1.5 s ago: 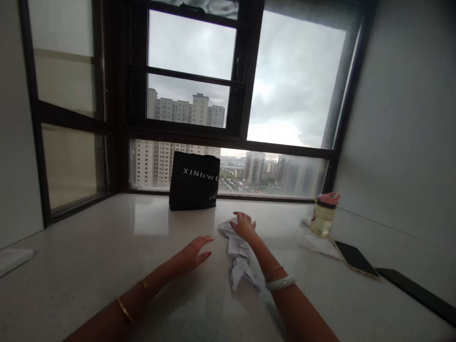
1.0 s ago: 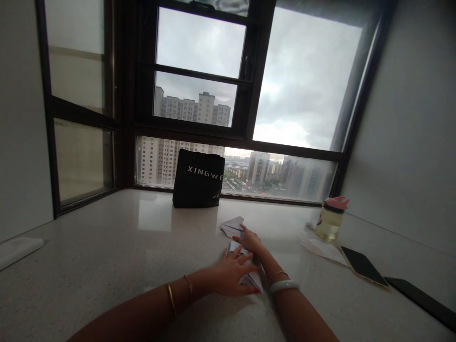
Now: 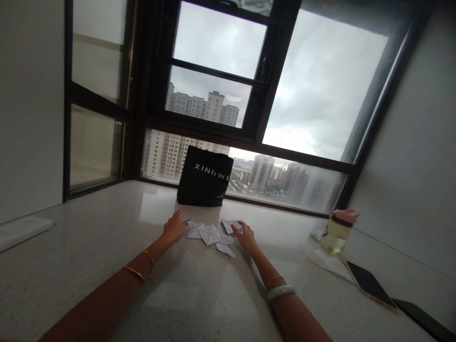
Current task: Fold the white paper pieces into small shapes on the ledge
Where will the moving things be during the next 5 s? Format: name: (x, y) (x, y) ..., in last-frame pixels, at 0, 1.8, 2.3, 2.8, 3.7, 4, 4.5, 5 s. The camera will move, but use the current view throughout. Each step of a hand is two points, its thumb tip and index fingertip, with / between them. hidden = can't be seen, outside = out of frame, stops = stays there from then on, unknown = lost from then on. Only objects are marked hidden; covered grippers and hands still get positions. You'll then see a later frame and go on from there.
pile of folded white paper pieces: (211, 236) (210, 242) (212, 245) (204, 251) stops
left hand: (186, 226)/(185, 210) (212, 229)/(213, 218) (181, 211)/(182, 212) (209, 231)/(208, 222) (204, 244)/(207, 238) stops

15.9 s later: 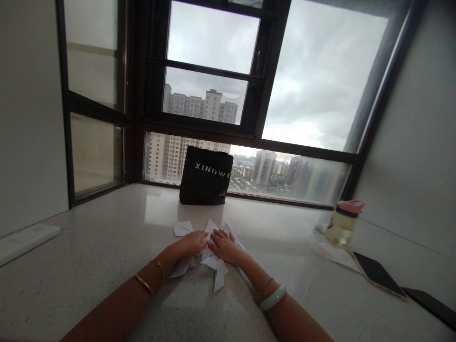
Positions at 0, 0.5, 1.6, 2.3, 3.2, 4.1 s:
pile of folded white paper pieces: (208, 251) (209, 250) (210, 247) (207, 252) (176, 235) (159, 228)
left hand: (207, 243)/(209, 235) (202, 228)/(204, 224) (198, 227)/(198, 226) (210, 233)/(210, 227) (198, 238)/(199, 230) (194, 234)/(188, 226)
right hand: (209, 246)/(208, 237) (220, 232)/(217, 228) (237, 220)/(238, 213) (231, 230)/(225, 226) (226, 237)/(220, 230) (225, 239)/(220, 230)

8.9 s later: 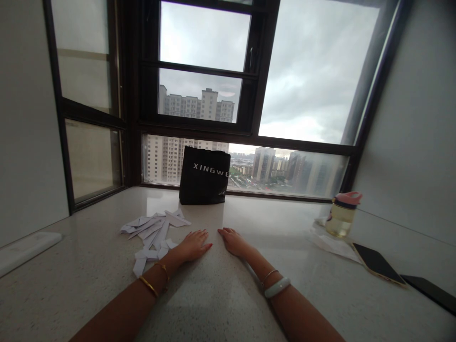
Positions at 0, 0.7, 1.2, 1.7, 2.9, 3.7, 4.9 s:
single folded white paper piece: (177, 220) (177, 220) (177, 220) (177, 220) (177, 220) (177, 220) (194, 227)

